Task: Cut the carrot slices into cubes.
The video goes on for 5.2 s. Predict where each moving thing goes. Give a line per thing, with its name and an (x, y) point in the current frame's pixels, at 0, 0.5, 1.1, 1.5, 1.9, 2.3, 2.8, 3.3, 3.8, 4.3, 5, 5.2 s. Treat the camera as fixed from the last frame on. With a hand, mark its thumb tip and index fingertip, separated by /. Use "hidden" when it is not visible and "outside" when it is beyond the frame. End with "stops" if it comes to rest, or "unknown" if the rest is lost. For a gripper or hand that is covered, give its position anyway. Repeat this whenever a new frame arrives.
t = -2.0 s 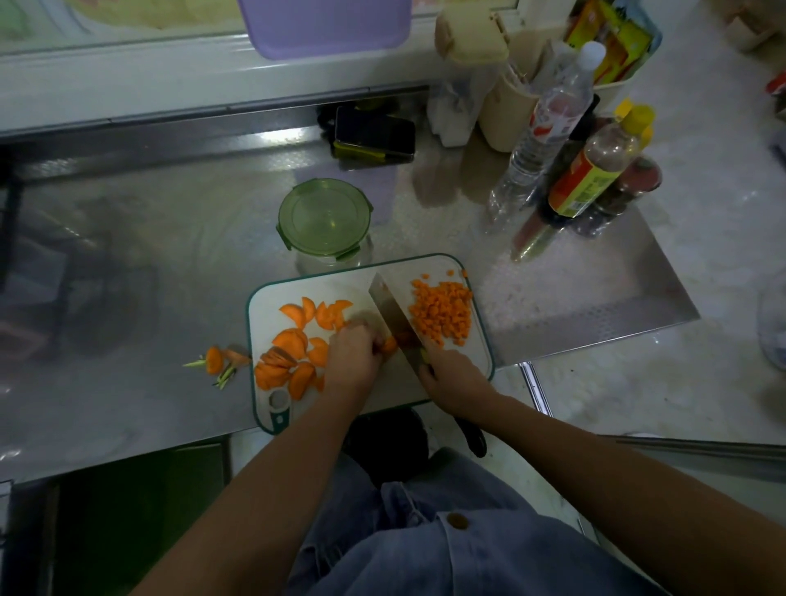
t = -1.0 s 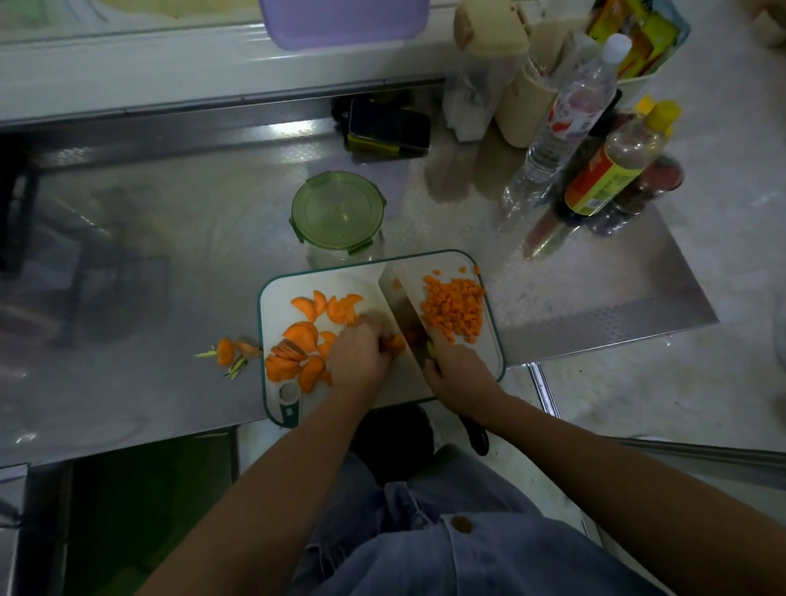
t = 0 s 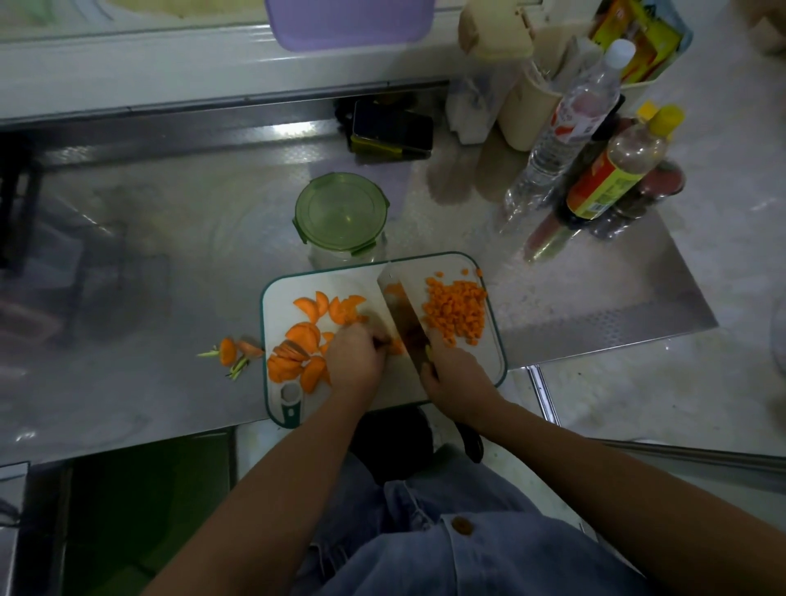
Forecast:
cleaver with black handle: (413, 329) (406, 345) (405, 337) (402, 342) (399, 338) (432, 327) (443, 330) (424, 317) (394, 319) (407, 317) (415, 333) (419, 332)
half-moon carrot slice: (307, 308) (307, 308) (307, 308) (307, 308) (307, 308) (307, 308) (307, 308) (304, 305) (320, 306) (336, 307) (392, 341) (395, 343)
left hand: (388, 341)/(391, 337) (385, 342)/(389, 338) (383, 344)/(387, 339) (382, 344)/(387, 341) (382, 344)/(384, 342) (396, 338)/(396, 334) (378, 345)/(378, 345) (316, 323)/(319, 315) (295, 307)/(305, 291) (357, 312)/(345, 310) (385, 344)/(374, 340) (390, 344)/(377, 340)
right hand: (424, 361)/(421, 333) (419, 379)/(418, 353) (418, 367)/(417, 339) (416, 373)/(415, 352) (412, 371)/(413, 343) (437, 353)/(440, 332) (447, 349)/(453, 337) (422, 335)/(421, 324) (393, 340)/(394, 330) (410, 337)/(407, 319) (432, 358)/(430, 343) (433, 355)/(429, 331)

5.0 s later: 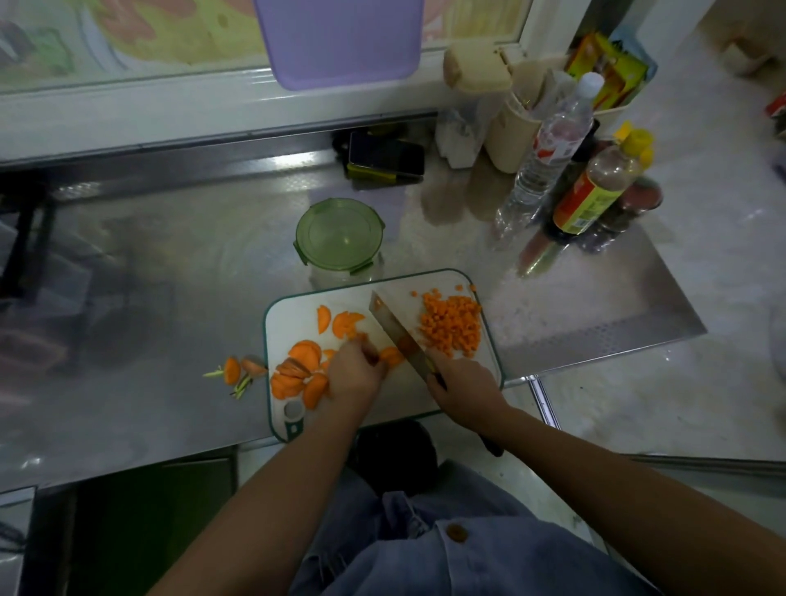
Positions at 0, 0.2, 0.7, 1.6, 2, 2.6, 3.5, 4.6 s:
half-moon carrot slice: (391, 356) (394, 358) (395, 361) (396, 358) (399, 361) (389, 350) (395, 358) (409, 363)
left hand: (384, 359)/(373, 355) (389, 358)/(376, 355) (394, 364)/(388, 344) (391, 362)/(391, 343) (390, 362)/(391, 349) (395, 352)/(375, 341) (391, 356)/(386, 360) (405, 368)/(409, 373)

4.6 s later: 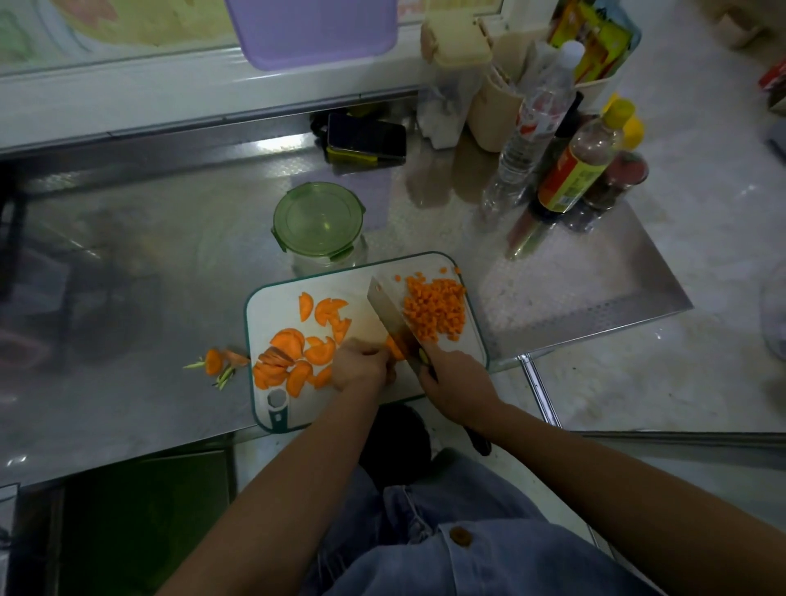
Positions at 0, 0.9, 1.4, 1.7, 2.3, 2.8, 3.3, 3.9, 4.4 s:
cleaver with black handle: (404, 334) (392, 340) (392, 338) (400, 330) (420, 326) (423, 328) (418, 328) (414, 325) (407, 333)
half-moon carrot slice: (393, 348) hidden hidden (392, 349) (397, 350) (396, 351) (371, 345) (393, 343) (392, 347)
left hand: (390, 353)/(392, 358) (386, 342)/(381, 356) (385, 350)/(378, 358) (386, 357)/(381, 364) (390, 346)/(389, 330) (391, 355)/(389, 331) (378, 348)/(357, 336) (395, 350)/(383, 324) (380, 342)/(382, 342)
right hand: (419, 362)/(417, 339) (410, 369)/(410, 354) (414, 373)/(406, 342) (417, 361)/(414, 348) (427, 349)/(429, 344) (432, 358)/(436, 356) (426, 353)/(425, 330) (425, 347)/(421, 321) (422, 358)/(415, 326)

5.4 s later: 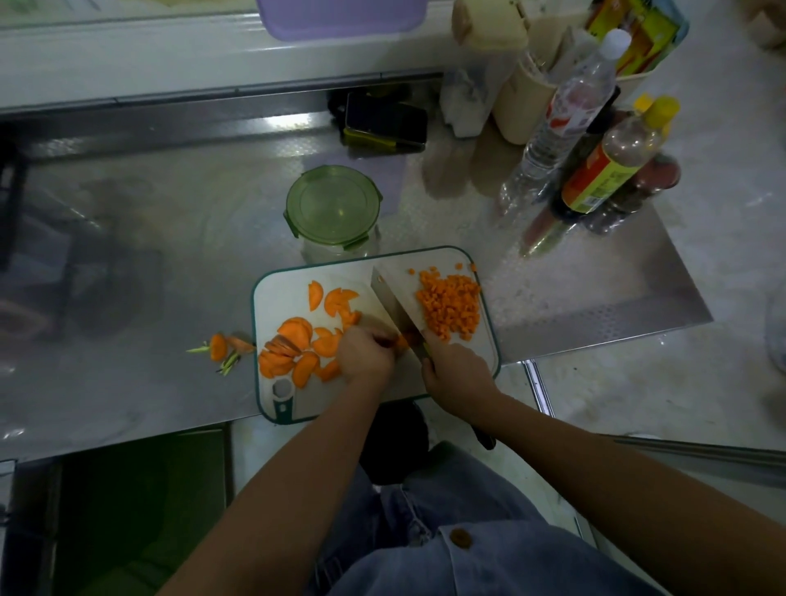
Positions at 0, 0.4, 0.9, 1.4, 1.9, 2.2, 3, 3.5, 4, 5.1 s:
left hand: (397, 341)/(393, 334) (387, 337)/(389, 331) (387, 339)/(388, 334) (389, 339)/(388, 335) (387, 338)/(385, 335) (389, 337)/(384, 335) (390, 337)/(384, 338) (358, 332)/(363, 328) (324, 312)/(330, 313) (342, 284)/(323, 285)
right hand: (424, 356)/(420, 326) (428, 345)/(424, 319) (421, 357)/(417, 330) (420, 352)/(418, 325) (415, 356)/(412, 332) (415, 346)/(415, 325) (420, 346)/(422, 317) (415, 359)/(420, 329) (408, 342)/(414, 334) (407, 329)/(408, 313)

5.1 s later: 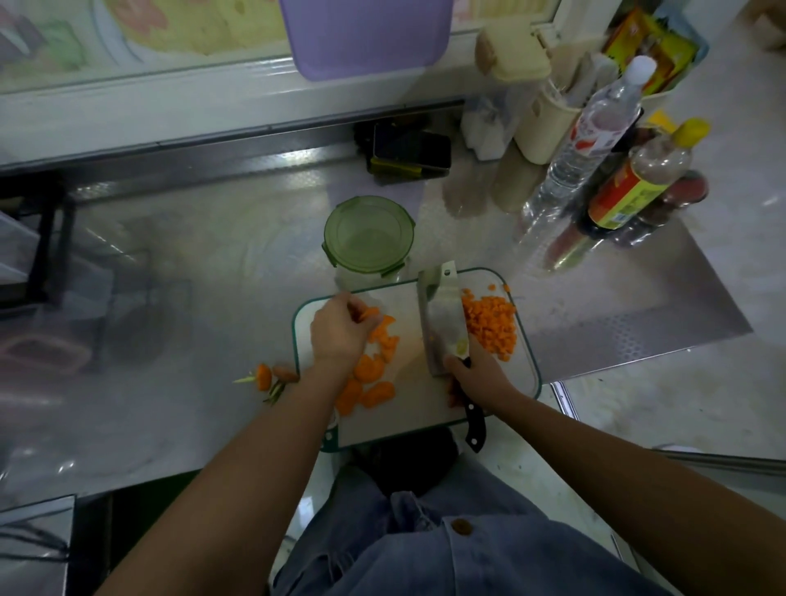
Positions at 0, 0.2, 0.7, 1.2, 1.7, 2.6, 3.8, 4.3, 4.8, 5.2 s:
cleaver with black handle: (448, 334) (448, 337) (463, 344) (465, 351) (463, 349) (454, 357) (443, 362) (456, 347) (479, 347) (471, 351)
half-moon carrot slice: (367, 315) (402, 333) (421, 364) (425, 362) (426, 366) (436, 372) hidden (436, 365) stops
left hand: (381, 311)/(363, 313) (417, 332)/(400, 341) (415, 353)/(404, 362) (427, 358)/(410, 357) (427, 361)/(414, 358) (431, 363)/(420, 372) (425, 365)/(422, 374) (426, 363)/(420, 376) (434, 363)/(435, 346) (435, 366)/(426, 354)
right hand: (447, 353)/(446, 337) (455, 361)/(452, 349) (472, 371)/(470, 356) (476, 377)/(472, 356) (475, 376)/(472, 355) (469, 387)/(465, 364) (467, 396)/(461, 370) (476, 377)/(470, 356) (493, 376)/(486, 361) (486, 380)/(481, 363)

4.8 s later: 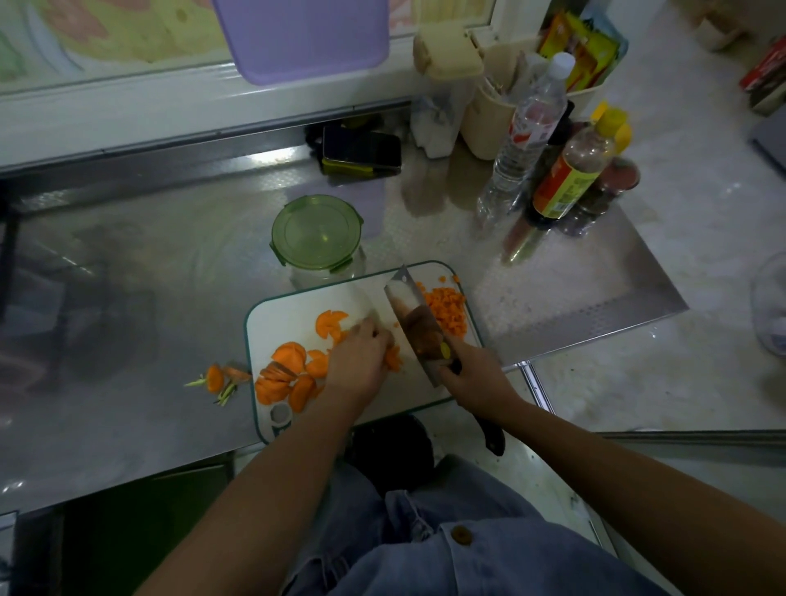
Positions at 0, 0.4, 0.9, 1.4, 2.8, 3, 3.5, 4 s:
cleaver with black handle: (425, 335) (419, 340) (418, 339) (397, 353) (393, 358) (387, 354) (388, 357) (434, 324)
half-moon carrot slice: (392, 358) (389, 360) (387, 361) (389, 365) (382, 370) (381, 371) (387, 365) (392, 358)
left hand: (386, 355)/(387, 338) (387, 358)/(379, 346) (388, 361)/(379, 359) (378, 366)/(377, 367) (373, 365)/(374, 364) (374, 365)/(375, 365) (373, 363)/(367, 365) (387, 345)/(378, 349)
right hand: (438, 362)/(434, 349) (434, 367)/(429, 351) (434, 366)/(430, 340) (421, 382)/(409, 347) (414, 387)/(406, 361) (408, 384)/(401, 360) (410, 391)/(402, 366) (436, 350)/(433, 337)

